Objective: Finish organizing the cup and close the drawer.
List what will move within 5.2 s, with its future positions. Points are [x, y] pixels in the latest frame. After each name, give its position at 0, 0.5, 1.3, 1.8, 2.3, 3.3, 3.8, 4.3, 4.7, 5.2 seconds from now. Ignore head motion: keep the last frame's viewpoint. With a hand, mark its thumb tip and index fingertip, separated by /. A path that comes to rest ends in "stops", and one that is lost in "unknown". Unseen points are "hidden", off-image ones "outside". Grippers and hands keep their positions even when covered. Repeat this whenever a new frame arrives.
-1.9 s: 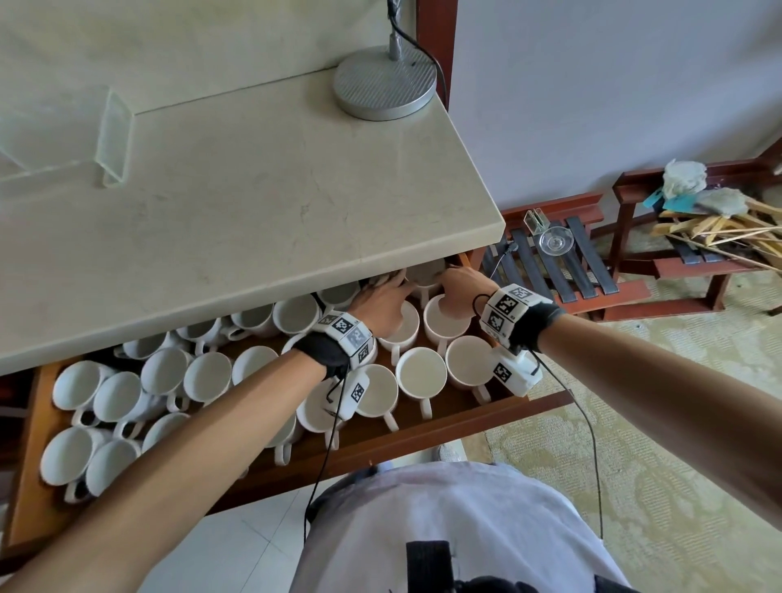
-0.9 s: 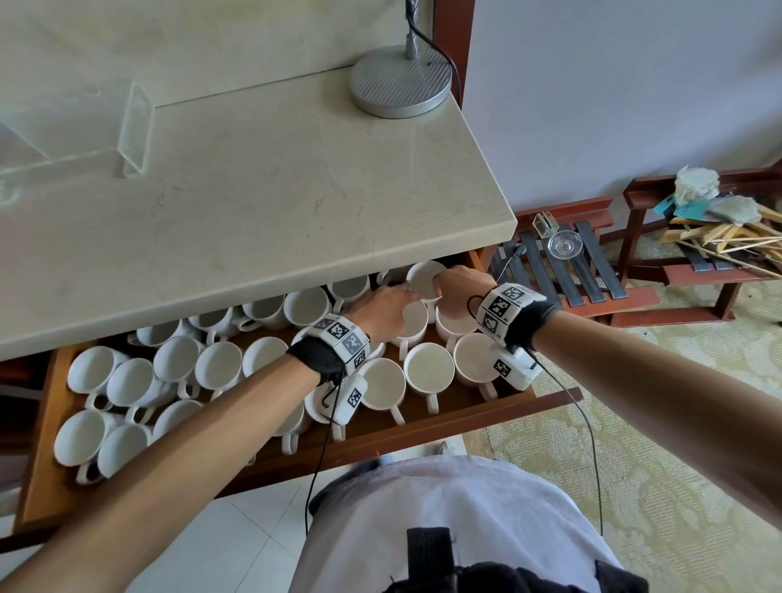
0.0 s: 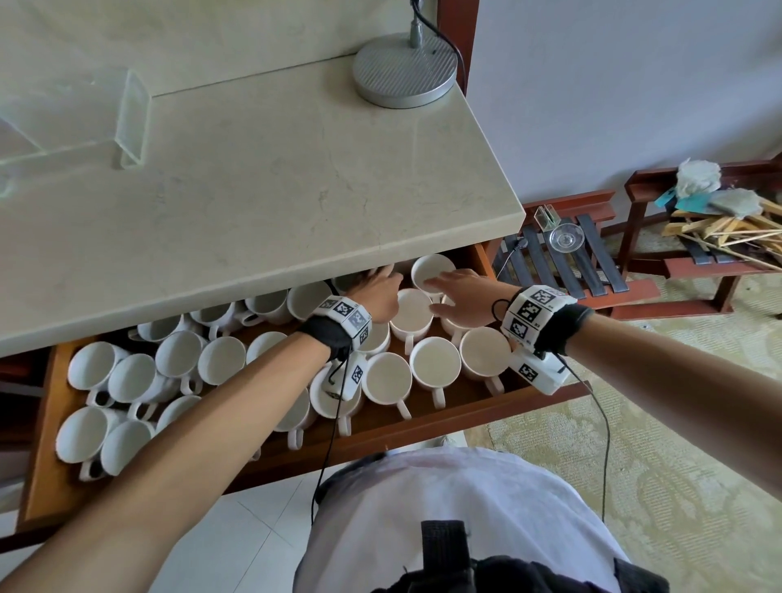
left hand: [380, 297]/[391, 296] [378, 300]/[388, 291] [336, 312]/[353, 312] [338, 319]/[355, 323] [363, 300]/[383, 294] [362, 299]/[387, 285] [368, 303]/[387, 286] [367, 298]/[384, 291] [369, 297]/[392, 291] [339, 316]/[373, 303]
right hand: [433, 306]/[424, 281] [458, 302]/[443, 291] [399, 299]/[385, 277] [413, 300]/[401, 289] [417, 303]/[389, 271] [454, 283]/[441, 268] [456, 286]/[451, 283] [450, 298]/[435, 289] [438, 298]/[428, 280] [399, 300]/[384, 288]

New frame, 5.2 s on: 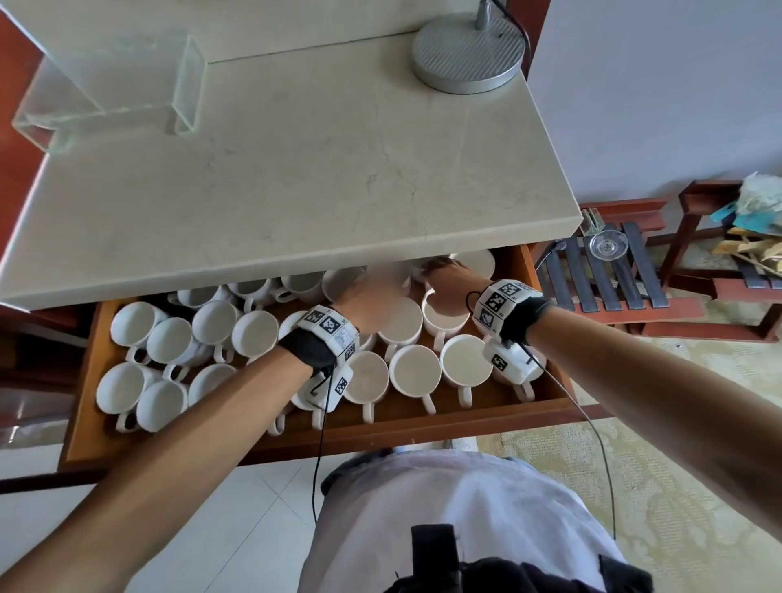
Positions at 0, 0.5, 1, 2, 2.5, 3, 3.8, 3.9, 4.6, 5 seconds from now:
left hand: [373, 303]/[408, 293] [383, 300]/[398, 309] [321, 305]/[331, 314] [334, 298]/[338, 302] [325, 292]/[328, 300] [342, 291]/[357, 287] [353, 296]/[375, 291] [353, 298]/[375, 292] [302, 304]/[336, 293] [313, 303]/[323, 293]
right hand: [436, 293]/[420, 279] [437, 299]/[420, 282] [400, 304]/[390, 291] [375, 307]/[371, 297] [397, 307]/[383, 299] [398, 310]/[375, 281] [401, 311]/[376, 286] [400, 310]/[374, 286] [374, 311]/[353, 294] [365, 315]/[350, 295]

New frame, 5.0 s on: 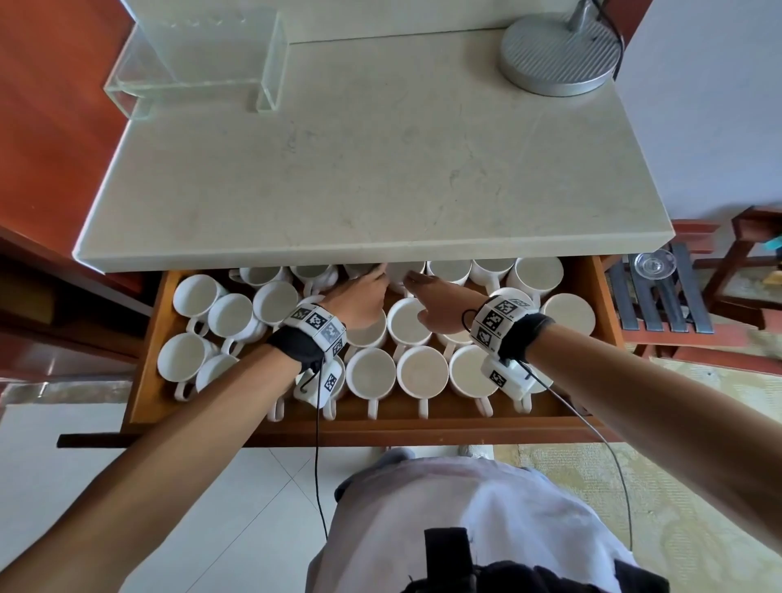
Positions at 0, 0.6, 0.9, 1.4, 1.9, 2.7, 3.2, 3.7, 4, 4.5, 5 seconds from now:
left hand: [376, 293]/[384, 284] [376, 288]/[395, 284] [374, 290]/[393, 285] [351, 286]/[355, 296] [345, 292]/[367, 291] [322, 292]/[353, 283] [319, 299]/[351, 287] [294, 303]/[315, 299] [242, 315]/[263, 298] [223, 295]/[253, 292] [227, 299]/[256, 295]
right hand: [429, 310]/[413, 289] [424, 306]/[402, 286] [419, 305]/[398, 286] [424, 304]/[406, 288] [420, 307]/[404, 287] [383, 304]/[367, 298] [383, 302]/[372, 292] [359, 305]/[341, 284] [328, 313]/[321, 300] [304, 307]/[304, 288] [310, 311]/[302, 284]

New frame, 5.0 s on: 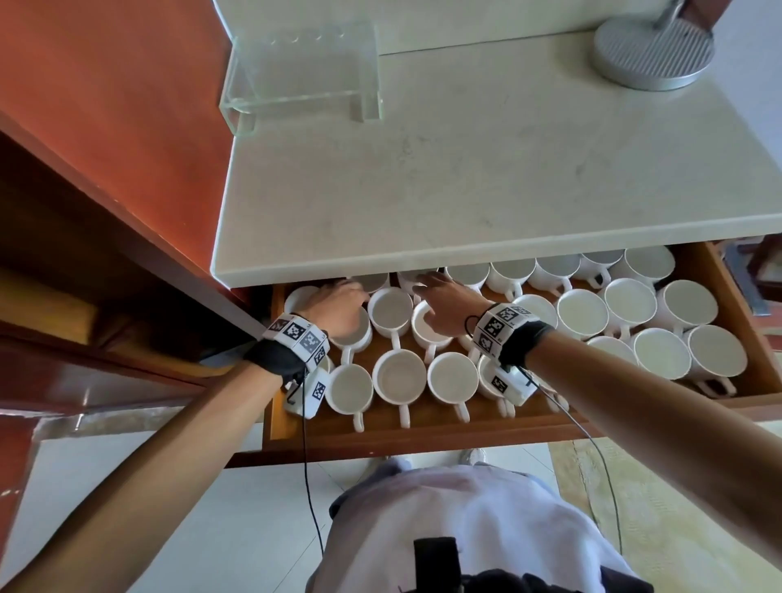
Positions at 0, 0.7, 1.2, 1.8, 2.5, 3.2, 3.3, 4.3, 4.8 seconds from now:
left hand: [348, 307]/[369, 302] [397, 308]/[417, 278] [400, 303]/[423, 285] [399, 301]/[425, 288] [395, 303]/[423, 292] [322, 313]/[345, 291] [322, 310]/[347, 290] [328, 317]/[352, 297] [327, 311]/[355, 293]
right hand: [431, 314]/[415, 288] [437, 308]/[425, 285] [444, 299]/[432, 287] [438, 293]/[422, 281] [440, 302]/[423, 295] [387, 314]/[370, 293] [384, 313]/[370, 292] [376, 310]/[362, 284] [376, 314]/[362, 292]

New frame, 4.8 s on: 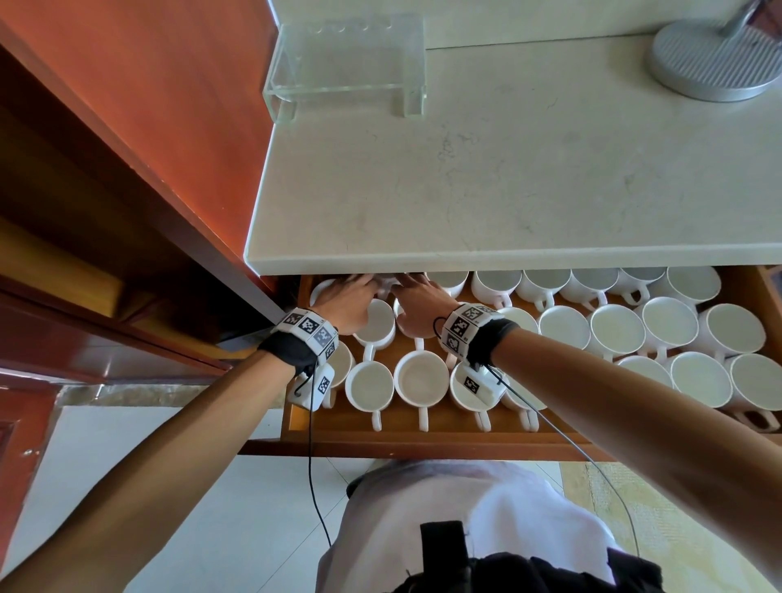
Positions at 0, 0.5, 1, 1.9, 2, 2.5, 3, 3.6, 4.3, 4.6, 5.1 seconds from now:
wooden drawer: [541, 364] [541, 364] [541, 364] [541, 364] [541, 364] [541, 364] [541, 364] [541, 364] [548, 388] [540, 373] [533, 347]
left hand: [353, 306]/[381, 290] [351, 312]/[379, 292] [356, 309]/[385, 288] [356, 312]/[383, 292] [356, 310]/[383, 292] [360, 312]/[385, 293] [403, 313]/[411, 300] [509, 433]/[507, 384] [493, 478]/[492, 459] [483, 455]/[486, 447] [474, 394]/[483, 381]
right hand: [402, 313]/[389, 290] [411, 310]/[392, 290] [412, 307]/[396, 292] [413, 308]/[399, 293] [412, 308]/[399, 293] [415, 313]/[392, 290] [443, 318]/[434, 294] [550, 440]/[549, 365] [620, 466]/[628, 426] [621, 453]/[634, 449] [607, 399]/[627, 401]

